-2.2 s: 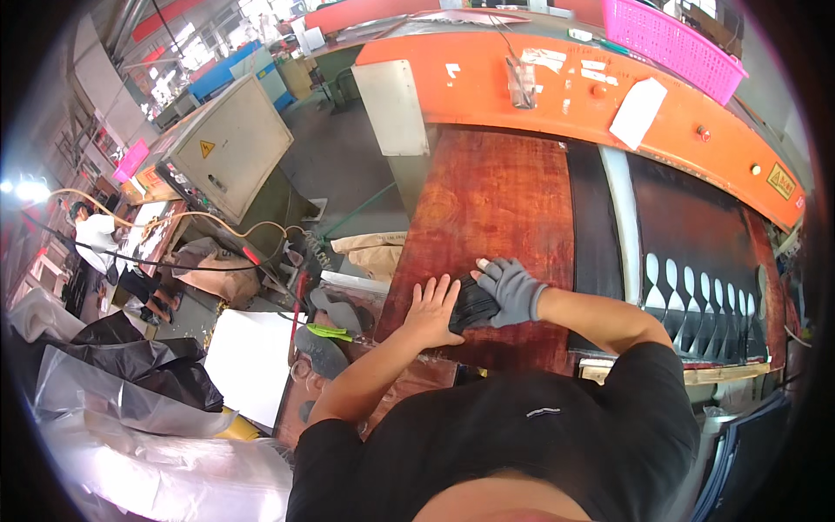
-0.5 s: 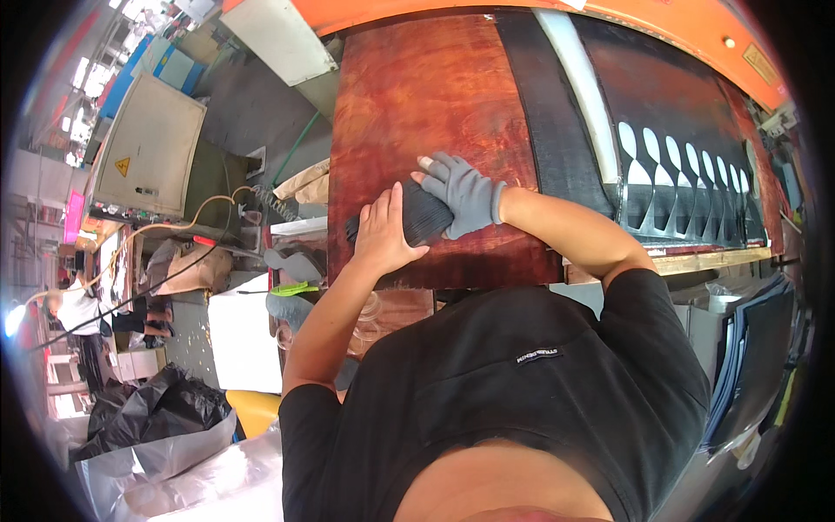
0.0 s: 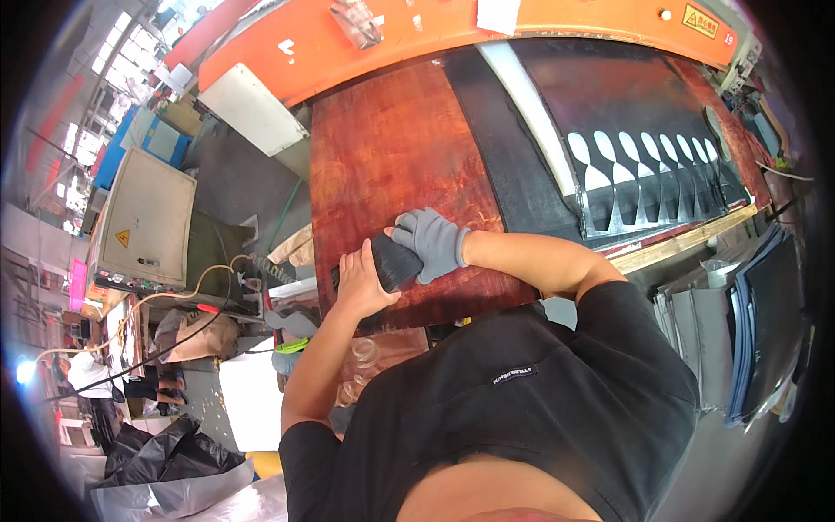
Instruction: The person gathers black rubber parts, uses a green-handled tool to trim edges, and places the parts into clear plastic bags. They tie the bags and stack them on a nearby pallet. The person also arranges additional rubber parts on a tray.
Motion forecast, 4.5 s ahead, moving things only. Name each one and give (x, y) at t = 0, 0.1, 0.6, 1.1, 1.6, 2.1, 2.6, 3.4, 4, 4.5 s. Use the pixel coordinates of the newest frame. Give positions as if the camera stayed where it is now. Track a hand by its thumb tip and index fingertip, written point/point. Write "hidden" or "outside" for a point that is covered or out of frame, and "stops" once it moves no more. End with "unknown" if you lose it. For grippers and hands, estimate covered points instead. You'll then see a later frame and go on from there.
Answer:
stack of black rubber insoles: (389, 264) (388, 263) (353, 339) (350, 455) (384, 459) (361, 445) (327, 432) (404, 229) (404, 159) (401, 160)
green air blow gun: (292, 346) (292, 346) (292, 346) (292, 346) (292, 346) (305, 357) (396, 202) (588, 224) (494, 279) (495, 266)
left hand: (397, 296)/(365, 238) (394, 294)/(363, 239) (331, 372)/(381, 325) (345, 487)/(361, 451) (388, 507)/(403, 476) (361, 486)/(373, 456) (329, 469)/(344, 430) (380, 246)/(429, 228) (376, 164)/(419, 149) (383, 172)/(425, 154)
right hand: (425, 277)/(391, 229) (421, 275)/(387, 228) (424, 245)/(419, 245) (404, 375)/(402, 360) (293, 349)/(288, 334) (309, 361)/(306, 343) (395, 173)/(373, 210) (576, 232)/(555, 223) (496, 283)/(506, 269) (484, 293)/(490, 275)

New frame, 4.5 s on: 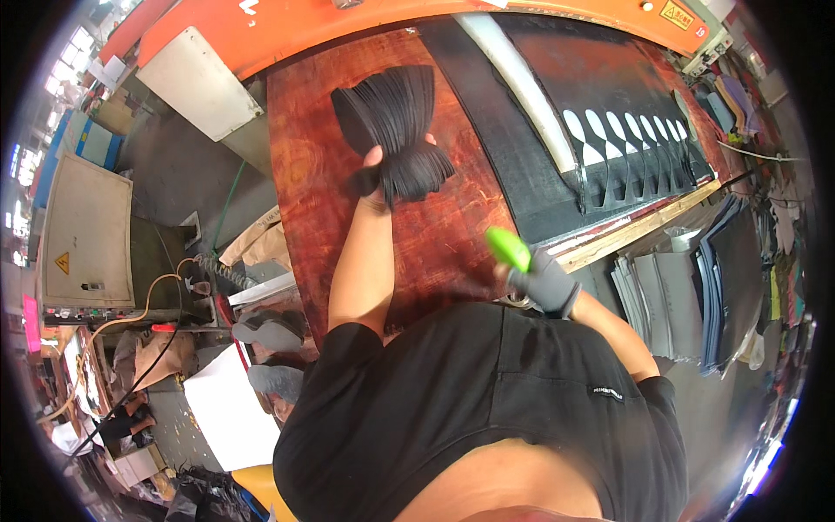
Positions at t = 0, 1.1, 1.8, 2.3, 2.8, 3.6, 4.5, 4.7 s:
stack of black rubber insoles: (394, 134) (418, 147) (422, 146) (425, 149) (385, 143) (410, 135) (413, 132) (396, 152)
green air blow gun: (509, 249) (512, 241) (492, 245) (498, 239) (489, 257) (500, 256) (553, 239) (566, 239)
left hand: (377, 148)/(420, 127) (393, 164)/(443, 146) (410, 172)/(453, 159) (410, 170)/(456, 159) (353, 156)/(411, 129) (398, 162)/(438, 144) (422, 171)/(434, 146) (381, 187)/(401, 139)
right hand: (501, 278)/(500, 258) (514, 251)/(514, 241) (497, 253)/(498, 238) (503, 246)/(505, 234) (490, 279)/(493, 263) (490, 279)/(494, 265) (536, 261)/(537, 256) (537, 273)/(533, 263)

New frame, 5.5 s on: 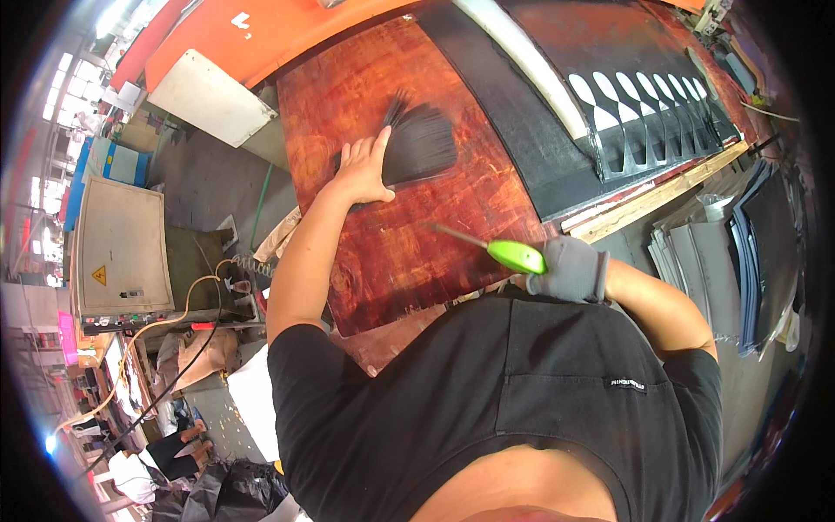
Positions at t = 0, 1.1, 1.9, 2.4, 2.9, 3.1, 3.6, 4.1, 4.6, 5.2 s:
stack of black rubber insoles: (398, 150) (394, 147) (397, 145) (378, 131) (369, 148) (373, 152) (374, 164) (377, 165) (386, 157) (383, 192)
green air blow gun: (517, 257) (494, 232) (512, 218) (510, 251) (489, 238) (500, 226) (516, 224) (513, 228) (531, 211) (487, 245)
left hand: (388, 196)/(383, 127) (397, 196)/(380, 132) (395, 185)/(377, 131) (387, 144)/(361, 120) (334, 148)/(362, 113) (344, 158)/(362, 124) (348, 165)/(367, 120) (352, 167)/(371, 122) (359, 175)/(406, 145) (362, 214)/(410, 192)
right hand: (520, 257)/(540, 249) (502, 249)/(523, 246) (521, 242)/(544, 250) (515, 275)/(528, 267) (492, 259)/(507, 243) (494, 251)/(510, 238) (499, 262)/(515, 251) (503, 257)/(517, 246) (513, 249)/(524, 241) (495, 268)/(505, 254)

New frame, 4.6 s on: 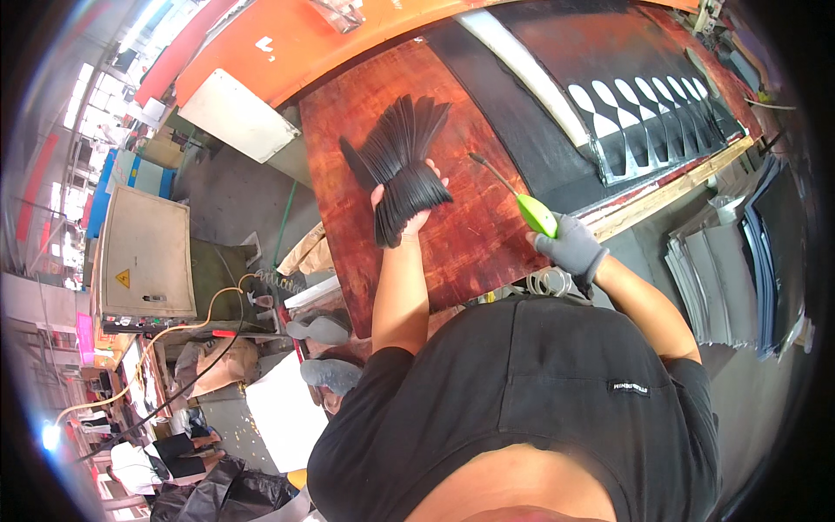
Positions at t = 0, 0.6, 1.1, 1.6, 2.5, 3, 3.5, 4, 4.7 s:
stack of black rubber insoles: (401, 170) (398, 201) (404, 202) (404, 202) (384, 204) (367, 208) (371, 190) (387, 189) (371, 211)
green air blow gun: (536, 215) (494, 248) (492, 233) (490, 236) (518, 238) (491, 256) (527, 288) (655, 206) (696, 227)
left hand: (376, 186)/(419, 159) (378, 221)/(423, 201) (379, 228)/(422, 206) (380, 231)/(426, 211) (347, 237)/(405, 199) (341, 226)/(380, 188) (345, 216)/(388, 186) (361, 221)/(402, 185) (350, 261)/(395, 205)
right hand: (519, 252)/(531, 246) (502, 270)/(513, 258) (492, 258)/(509, 248) (490, 256)/(505, 248) (513, 263)/(520, 253) (503, 272)/(510, 262) (552, 283)/(555, 275) (653, 210)/(648, 222) (679, 228)/(673, 234)

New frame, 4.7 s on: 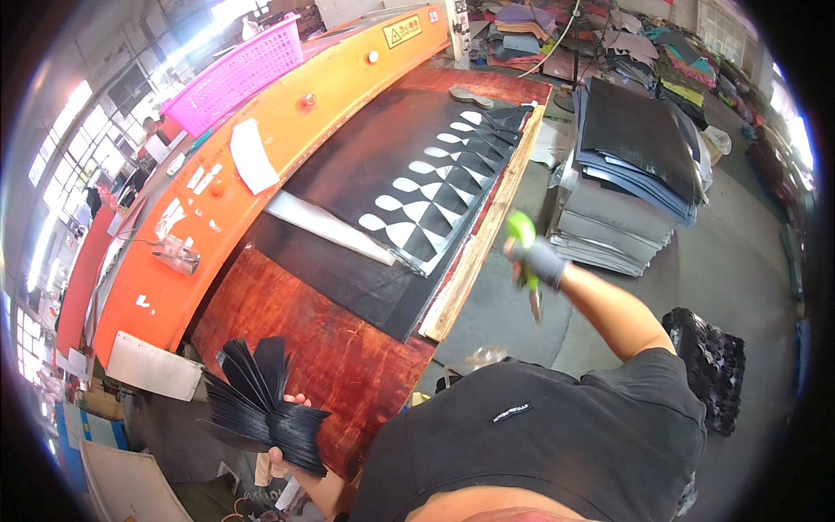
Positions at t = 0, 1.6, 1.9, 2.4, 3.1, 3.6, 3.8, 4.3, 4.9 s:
stack of black rubber insoles: (270, 411) (260, 486) (280, 480) (316, 521) outside outside outside outside (356, 466)
green air blow gun: (523, 235) (441, 359) (388, 295) (408, 402) (482, 370) (449, 408) (424, 435) (350, 454) hidden
left hand: (276, 451)/(285, 398) (282, 502)/(276, 465) (284, 481)/(283, 456) outside/(311, 509) outside outside outside outside (412, 485)/(360, 467)
right hand: (509, 251)/(511, 258) (460, 370)/(452, 367) (387, 301)/(392, 315) (429, 408)/(421, 407) (494, 374)/(480, 372) (471, 415)/(468, 407) (436, 444)/(425, 437) (368, 456)/(346, 444) (302, 378)/(299, 419)

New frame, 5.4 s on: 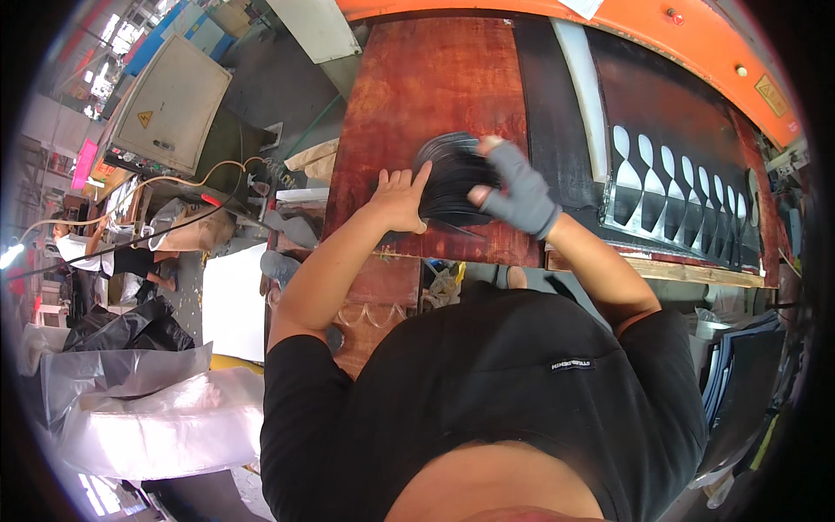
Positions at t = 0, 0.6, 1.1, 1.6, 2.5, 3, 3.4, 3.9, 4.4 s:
stack of black rubber insoles: (444, 185) (439, 207) (441, 196) (434, 196) (444, 197) (450, 188) (448, 188) (433, 196) (437, 197)
left hand: (418, 230)/(423, 164) (426, 236)/(416, 173) (434, 229)/(420, 163) (420, 193)/(397, 167) (444, 237)/(431, 162) (438, 225)/(427, 157) (444, 225)/(428, 159) (421, 195)/(394, 151) (421, 184)/(409, 165)
right hand: (482, 196)/(487, 156) (461, 231)/(447, 173) (474, 217)/(449, 162) (474, 221)/(450, 169) (466, 219)/(459, 157) (479, 160)/(486, 142) (466, 199)/(469, 148) (470, 214)/(450, 156) (476, 207)/(449, 154)

